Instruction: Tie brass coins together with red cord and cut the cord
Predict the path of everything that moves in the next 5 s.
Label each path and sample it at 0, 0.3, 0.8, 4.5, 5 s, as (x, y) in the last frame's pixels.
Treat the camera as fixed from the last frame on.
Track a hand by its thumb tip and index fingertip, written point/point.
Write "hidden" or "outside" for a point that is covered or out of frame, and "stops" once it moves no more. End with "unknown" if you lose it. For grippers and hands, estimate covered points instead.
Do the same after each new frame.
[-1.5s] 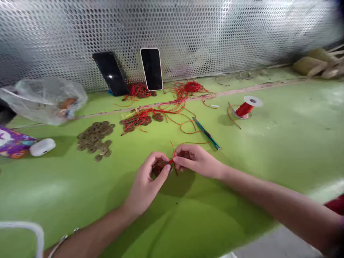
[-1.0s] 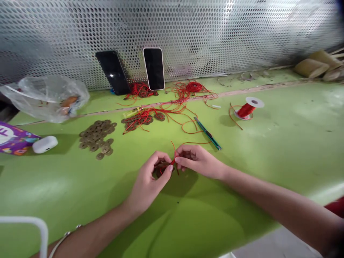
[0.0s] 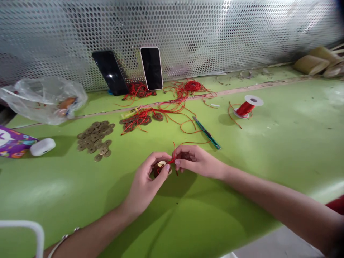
brass coin bunch tied with red cord: (163, 168) (163, 168) (163, 169) (159, 153) (160, 153)
left hand: (170, 165)/(171, 160) (170, 166)/(172, 162) (171, 166)/(170, 167) (171, 151)/(166, 152) (169, 151)/(165, 152)
right hand: (171, 164)/(174, 165) (171, 164)/(175, 164) (172, 170)/(174, 168) (167, 191)/(167, 191) (168, 151)/(171, 149)

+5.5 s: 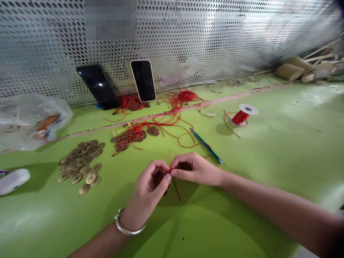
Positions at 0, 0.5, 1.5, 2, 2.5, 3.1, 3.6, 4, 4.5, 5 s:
left hand: (172, 175)/(169, 174) (172, 175)/(170, 176) (171, 176)/(170, 174) (167, 172)/(171, 176) (173, 183)/(176, 177) (175, 179)/(175, 176) (176, 180)/(174, 177) (171, 174)/(171, 176) (174, 176)/(173, 181) (172, 173)/(171, 178)
right hand: (169, 181)/(173, 177) (169, 184)/(175, 178) (171, 180)/(174, 173) (174, 179)/(176, 176) (177, 183)/(176, 182) (178, 168)/(172, 160) (172, 177)/(176, 170) (174, 171)/(174, 166) (171, 175)/(172, 169) (173, 172)/(174, 169)

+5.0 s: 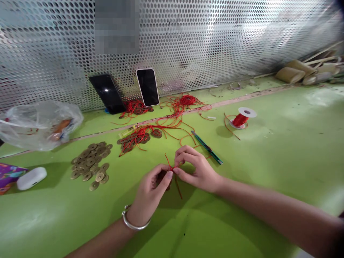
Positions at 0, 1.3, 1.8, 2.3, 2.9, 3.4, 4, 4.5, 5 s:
left hand: (174, 171)/(173, 176) (168, 168)/(167, 177) (176, 174)/(174, 180) (172, 171)/(170, 171) (170, 170)/(171, 168) (172, 173)/(174, 171) (173, 178)/(177, 174) stops
right hand: (175, 171)/(176, 168) (174, 174)/(171, 173) (175, 173)/(168, 168) (176, 166)/(173, 166) (174, 180)/(171, 181) (174, 188)/(176, 193) (176, 185)/(177, 189) (176, 188)/(177, 191) (174, 186)/(172, 177)

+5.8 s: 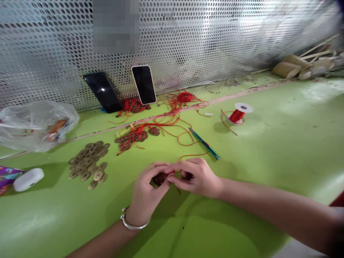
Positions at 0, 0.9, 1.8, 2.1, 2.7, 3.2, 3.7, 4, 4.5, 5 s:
brass coin bunch tied with red cord: (161, 178) (158, 171) (159, 172) (159, 173) (160, 176) (161, 176) (163, 179) stops
left hand: (171, 177)/(173, 174) (167, 169)/(170, 164) (166, 171)/(169, 167) (167, 172)/(170, 168) (169, 174)/(172, 172) (169, 175)/(172, 173) (172, 175)/(175, 174) (173, 177)/(176, 177) (174, 179)/(175, 181) (173, 179)/(174, 180)
right hand: (169, 179)/(167, 174) (171, 171)/(170, 170) (172, 170)/(175, 169) (172, 171)/(174, 169) (170, 169)/(168, 164) (170, 172)/(167, 168) (171, 165)/(172, 167) (171, 163)/(173, 166) stops

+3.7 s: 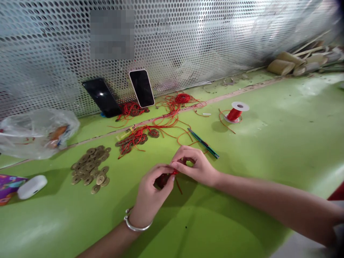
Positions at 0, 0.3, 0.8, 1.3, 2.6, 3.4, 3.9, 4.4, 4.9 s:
brass coin bunch tied with red cord: (164, 179) (166, 181) (165, 181) (165, 181) (173, 200) (172, 198) (172, 195) (173, 198) (174, 199)
slim green and blue craft tool: (204, 143) (204, 143) (204, 143) (204, 143) (215, 131) (217, 133) (214, 138) (214, 139) (221, 133)
long loose red cord: (183, 144) (183, 144) (183, 144) (183, 144) (183, 144) (195, 150) (200, 180) stops
left hand: (173, 175)/(176, 174) (174, 177)/(177, 177) (175, 179)/(176, 180) (174, 179)/(175, 180) (181, 204)/(183, 205) (180, 200)/(182, 203) (181, 197)/(182, 200) (183, 199)/(185, 203) (183, 200)/(185, 203)
right hand: (172, 165)/(172, 167) (171, 163)/(173, 166) (171, 161)/(173, 164) (171, 161)/(173, 166) (207, 135)/(206, 133) (199, 172)/(198, 175) (210, 145)/(202, 139) (211, 139)/(211, 137) (214, 132)/(214, 131)

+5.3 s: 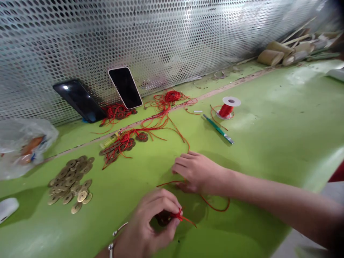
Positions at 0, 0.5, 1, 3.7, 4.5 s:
brass coin bunch tied with red cord: (167, 216) (165, 216) (173, 226) outside (128, 256)
long loose red cord: (196, 188) (196, 179) (218, 239) (137, 206) (181, 177)
left hand: (175, 217)/(178, 220) (172, 213)/(177, 220) (182, 228)/(189, 234) outside (147, 252)/(141, 255)
right hand: (176, 183)/(177, 174) (186, 163)/(186, 166) (242, 220)/(243, 206) (175, 141)/(169, 140) (207, 135)/(199, 136)

